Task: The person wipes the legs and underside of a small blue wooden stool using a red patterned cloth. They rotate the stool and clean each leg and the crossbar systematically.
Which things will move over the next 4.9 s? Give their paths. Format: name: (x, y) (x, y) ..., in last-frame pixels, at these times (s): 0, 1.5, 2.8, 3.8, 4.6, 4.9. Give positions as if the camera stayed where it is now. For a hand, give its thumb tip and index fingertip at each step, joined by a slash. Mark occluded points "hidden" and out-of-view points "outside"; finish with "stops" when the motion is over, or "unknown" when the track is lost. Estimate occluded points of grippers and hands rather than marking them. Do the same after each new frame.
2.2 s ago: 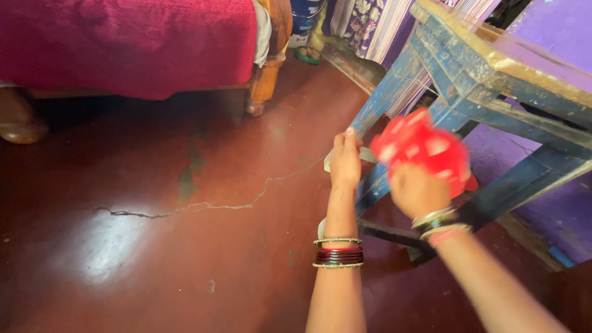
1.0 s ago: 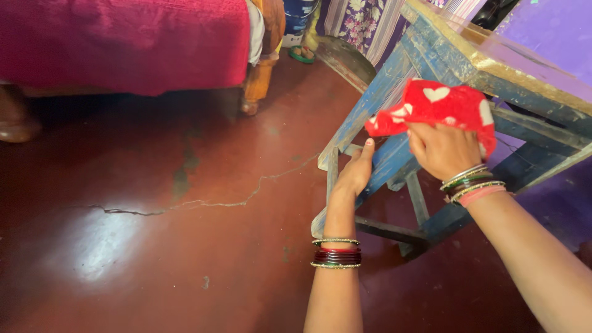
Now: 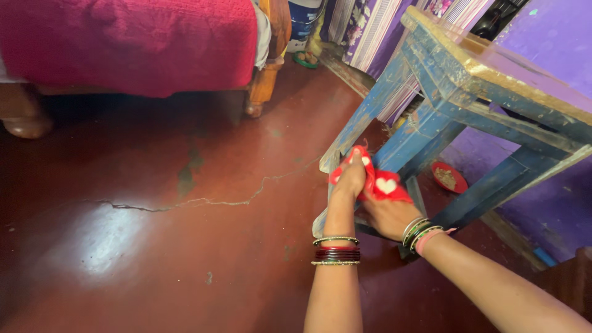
red cloth with white hearts: (375, 181) (376, 173) (360, 193) (492, 132) (496, 130) (556, 158)
blue wooden stool: (444, 130) (444, 131) (444, 131) (455, 136) (452, 137) (457, 139)
left hand: (357, 147)/(357, 159) (307, 140)/(312, 147) (314, 160)/(320, 169) (364, 159)/(366, 166) (371, 160)/(369, 164) (371, 164)/(371, 169)
right hand: (369, 205)/(366, 194) (361, 192)/(364, 191) (353, 219)/(346, 205) (461, 142)/(494, 128) (468, 146)/(503, 127) (578, 172)/outside

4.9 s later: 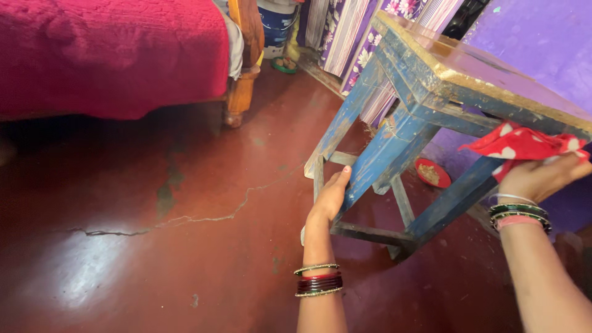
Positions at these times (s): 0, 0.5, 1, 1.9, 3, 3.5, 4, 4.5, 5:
red cloth with white hearts: (524, 145) (467, 124) (443, 135) (470, 134) (517, 147) (471, 137) (443, 132) (496, 155) (439, 145)
blue wooden stool: (427, 135) (437, 135) (434, 141) (434, 136) (436, 134) (436, 134) (433, 136) (440, 138) (434, 137)
left hand: (346, 168)/(348, 171) (366, 168)/(354, 168) (377, 186)/(349, 176) (392, 116)/(373, 126) (386, 110)/(392, 129) (384, 111)/(395, 129) (385, 110)/(405, 129) (387, 112)/(390, 132) (384, 112)/(406, 134)
right hand: (546, 158)/(560, 148) (434, 138)/(467, 111) (418, 153)/(437, 113) (413, 149)/(443, 113) (498, 148)/(513, 130) (448, 135)/(473, 106) (417, 146)/(442, 112) (482, 155)/(518, 127) (416, 155)/(454, 113)

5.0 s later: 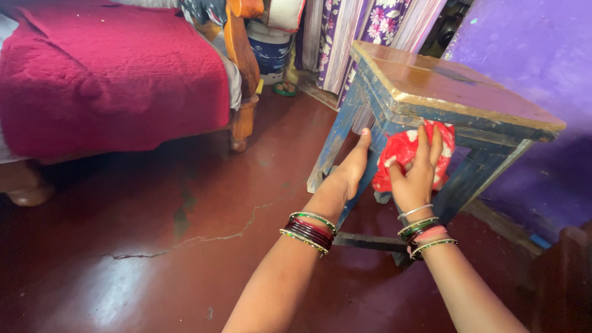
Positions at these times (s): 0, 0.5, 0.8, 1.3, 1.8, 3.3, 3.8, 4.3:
red cloth with white hearts: (414, 155) (515, 133) (454, 70) (501, 97) (412, 52) (466, 68) (437, 76) (408, 61)
blue wooden stool: (414, 148) (419, 146) (419, 150) (415, 146) (414, 144) (430, 144) (425, 156) (413, 153)
left hand: (366, 130)/(390, 147) (368, 128)/(374, 149) (363, 128)/(368, 147) (368, 125)/(374, 144) (367, 125)/(371, 146) (391, 146)/(379, 117) (357, 148)/(369, 120) (369, 137)/(360, 118)
right hand: (396, 165)/(424, 127) (512, 137)/(542, 116) (405, 77)/(394, 58) (450, 74)/(448, 72) (378, 59)/(376, 58) (477, 60)/(470, 56) (434, 84)/(423, 73) (393, 63)/(372, 53)

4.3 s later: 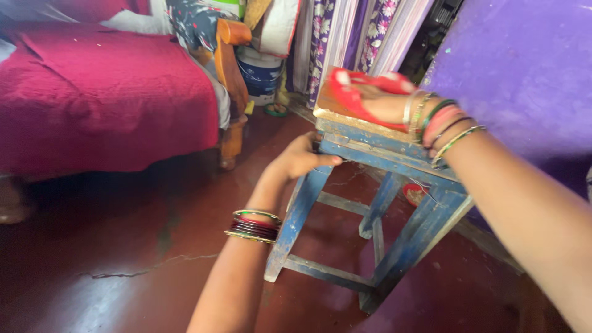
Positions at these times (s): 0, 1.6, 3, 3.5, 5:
red cloth with white hearts: (370, 94) (416, 105) (373, 115) (381, 117) (395, 99)
blue wooden stool: (379, 176) (367, 181) (340, 176) (334, 179) (339, 174)
left hand: (338, 162)/(332, 143) (306, 145)/(290, 119) (362, 154)/(316, 140) (374, 157)/(335, 125) (378, 153)/(335, 120)
right hand: (356, 96)/(340, 86) (409, 103)/(402, 97) (372, 135)/(356, 107) (373, 132)/(355, 103) (386, 100)/(393, 107)

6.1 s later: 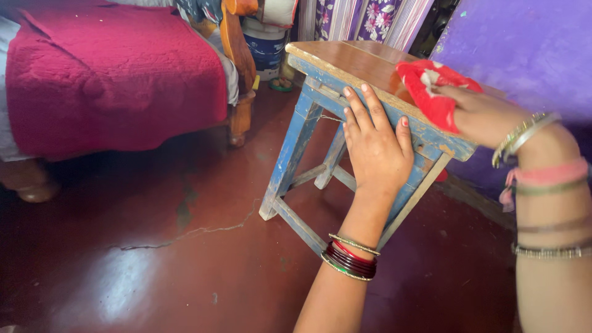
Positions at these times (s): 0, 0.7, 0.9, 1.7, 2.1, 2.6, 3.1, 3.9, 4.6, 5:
red cloth with white hearts: (437, 90) (470, 82) (471, 87) (399, 103) (374, 188) (375, 207) (388, 177) (370, 205) (356, 230) (390, 163)
blue wooden stool: (365, 143) (373, 141) (374, 146) (372, 143) (375, 141) (376, 140) (373, 138) (371, 137) (370, 138) (370, 128)
left hand: (405, 118)/(363, 86) (458, 110)/(367, 87) (465, 118)/(365, 87) (351, 102)/(335, 88) (347, 101)/(341, 87) (347, 104)/(343, 90) (348, 103)/(343, 89) (345, 102)/(343, 88) (345, 103)/(343, 89) (286, 132)/(303, 120)
right hand: (452, 114)/(436, 87) (494, 98)/(483, 95) (495, 102)/(477, 99) (403, 142)/(405, 122) (365, 206)/(368, 184) (363, 204)/(370, 183) (359, 189)/(373, 158) (349, 212)/(351, 188) (334, 227)/(340, 207) (350, 180)/(349, 157)

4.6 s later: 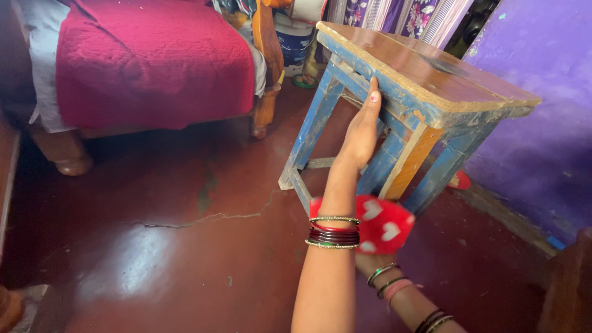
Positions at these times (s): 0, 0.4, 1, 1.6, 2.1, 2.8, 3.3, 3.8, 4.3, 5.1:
red cloth with white hearts: (375, 224) (416, 156) (383, 149) (349, 202) (353, 223) (345, 234) (362, 172) (348, 198) (340, 243) (375, 167)
blue wooden stool: (398, 130) (399, 120) (397, 136) (390, 139) (400, 135) (395, 137) (392, 129) (385, 132) (388, 136) (388, 136)
left hand: (375, 93)/(373, 80) (312, 120)/(330, 110) (296, 232)/(313, 227) (317, 203)/(324, 205) (340, 225)/(341, 226) (305, 217)/(317, 222) (309, 225)/(326, 223) (296, 228)/(309, 228) (277, 233)/(287, 234) (321, 190)/(342, 186)
right hand: (352, 218)/(360, 200) (373, 171)/(374, 148) (376, 183)/(376, 176) (342, 218)/(340, 210) (341, 232)/(327, 212) (331, 251)/(323, 238) (350, 192)/(350, 186) (344, 219)/(338, 206) (318, 261)/(315, 246) (371, 180)/(364, 167)

